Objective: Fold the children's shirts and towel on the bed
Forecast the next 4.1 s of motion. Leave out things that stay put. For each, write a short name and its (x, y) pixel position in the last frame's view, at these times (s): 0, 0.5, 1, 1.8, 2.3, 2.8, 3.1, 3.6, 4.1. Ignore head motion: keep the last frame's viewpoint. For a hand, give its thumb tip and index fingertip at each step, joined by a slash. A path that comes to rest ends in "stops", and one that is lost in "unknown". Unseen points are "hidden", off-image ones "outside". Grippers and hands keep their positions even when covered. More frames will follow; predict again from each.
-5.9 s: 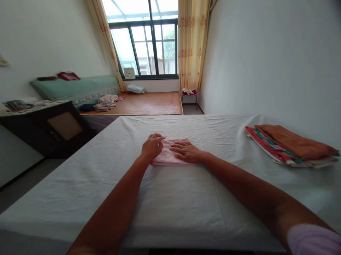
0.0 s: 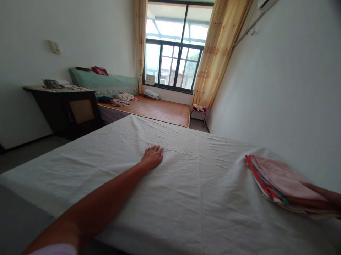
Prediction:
light pink cloth: hidden (277, 176) (226, 137) (159, 169) (131, 132) (77, 149) (74, 161) (100, 164) (100, 164)
coral red printed T-shirt: hidden (254, 175) (214, 162) (172, 154) (161, 118) (151, 117) (151, 122) (150, 131) (156, 135)
pink and green striped shirt: hidden (276, 197) (218, 161) (164, 148) (147, 119) (109, 141) (111, 137) (107, 133) (95, 125)
cream white garment: hidden (296, 209) (249, 185) (179, 150) (167, 110) (167, 118) (165, 146) stops
rust orange cloth: hidden (299, 200) (255, 191) (168, 172) (136, 129) (96, 162) (95, 165) stops
left hand: (162, 154)/(163, 149) (162, 154)/(163, 149) (162, 148)/(165, 142) (162, 155)/(166, 149) (132, 116)/(134, 115) (96, 131)/(100, 130) (107, 146)/(113, 141) (100, 87)/(103, 90) (58, 98)/(60, 100)

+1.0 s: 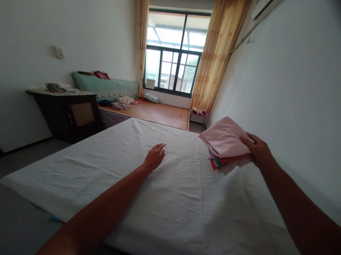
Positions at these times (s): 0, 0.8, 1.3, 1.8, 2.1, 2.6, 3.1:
light pink cloth: (226, 139) (161, 170) (136, 134) (84, 150) (80, 162) (105, 165) (105, 165)
coral red printed T-shirt: (214, 164) (173, 156) (163, 121) (153, 120) (153, 125) (152, 133) (158, 137)
pink and green striped shirt: (218, 163) (166, 149) (150, 122) (114, 143) (115, 139) (113, 135) (100, 128)
cream white garment: (249, 187) (180, 152) (169, 114) (169, 121) (167, 148) stops
rust orange cloth: (255, 192) (170, 173) (142, 131) (103, 163) (102, 166) stops
left hand: (164, 151)/(167, 145) (163, 157)/(168, 151) (136, 119)/(137, 118) (101, 133)/(104, 133) (111, 148)/(116, 143) (107, 92)/(110, 94) (67, 102)/(68, 104)
right hand: (241, 137)/(242, 134) (181, 165)/(179, 157) (168, 117)/(167, 121) (157, 115)/(158, 117) (129, 148)/(128, 142) (160, 95)/(161, 94) (132, 141)/(132, 142)

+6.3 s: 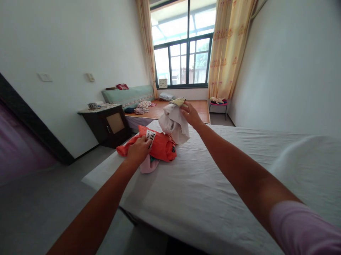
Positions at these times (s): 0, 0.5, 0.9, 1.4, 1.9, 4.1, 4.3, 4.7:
coral red printed T-shirt: (157, 146) (157, 146) (165, 125) (164, 148) (167, 154) (237, 165) (238, 153) (238, 153)
cream white garment: (175, 123) (177, 133) stops
left hand: (151, 147)/(153, 143) (147, 146)/(147, 143) (143, 136)/(144, 133) (144, 125)/(139, 117) (157, 142)/(158, 144) (201, 129)/(200, 131) (205, 120)/(199, 114) (201, 159)/(203, 155)
right hand: (181, 111)/(182, 103) (170, 156)/(172, 152) (183, 103)/(182, 98) (189, 117)/(192, 107) (188, 160)/(180, 151) (277, 133)/(272, 138) (276, 127)/(274, 128) (296, 191)/(271, 173)

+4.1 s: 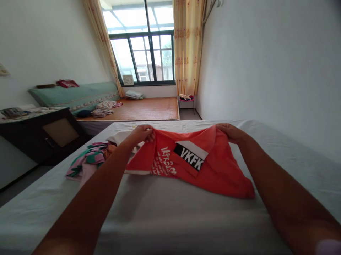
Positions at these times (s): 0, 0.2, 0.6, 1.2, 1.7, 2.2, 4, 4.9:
coral red printed T-shirt: (191, 160) (193, 147) (191, 148) (190, 152) (191, 152) (192, 154) (188, 151) (188, 155)
left hand: (154, 131)/(155, 132) (159, 120)/(154, 114) (158, 161)/(161, 157) (148, 146)/(147, 142) (148, 157)/(155, 155) (145, 160)/(147, 159) (150, 148)/(148, 140) (151, 151)/(151, 145)
right hand: (215, 125)/(214, 130) (216, 120)/(216, 120) (230, 173)/(216, 161) (226, 148)/(221, 151) (227, 173)/(218, 169) (232, 168)/(222, 166) (237, 163)/(231, 163) (223, 151)/(220, 147)

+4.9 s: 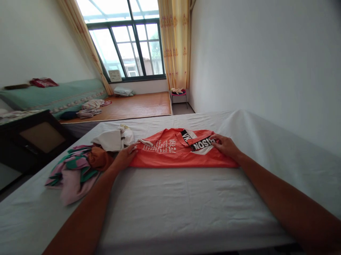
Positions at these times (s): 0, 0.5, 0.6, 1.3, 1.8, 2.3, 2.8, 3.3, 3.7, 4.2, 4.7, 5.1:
left hand: (139, 150)/(140, 144) (140, 153)/(142, 147) (139, 153)/(141, 147) (137, 157)/(141, 152) (154, 160)/(158, 152) (150, 157)/(153, 150) (149, 154)/(152, 151) (147, 148)/(152, 144) (142, 128)/(143, 129) (148, 133)/(147, 132) (136, 144)/(139, 143) (134, 151)/(140, 151)
right hand: (212, 143)/(210, 140) (212, 145)/(208, 141) (214, 144)/(211, 138) (217, 143)/(213, 140) (199, 161)/(191, 152) (203, 154)/(196, 149) (209, 137)/(206, 137) unknown

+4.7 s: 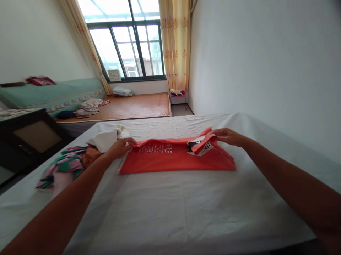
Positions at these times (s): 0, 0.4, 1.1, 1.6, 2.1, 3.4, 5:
left hand: (133, 146)/(136, 145) (131, 153)/(136, 153) (136, 147)/(135, 144) (134, 141)/(137, 135) (148, 151)/(148, 145) (142, 150)/(144, 147) (132, 146)/(135, 141)
right hand: (212, 137)/(206, 137) (219, 157)/(212, 157) (203, 139)/(204, 137) (204, 135)/(203, 133) (195, 148)/(191, 144) (207, 145)/(205, 143) (207, 139)/(204, 136)

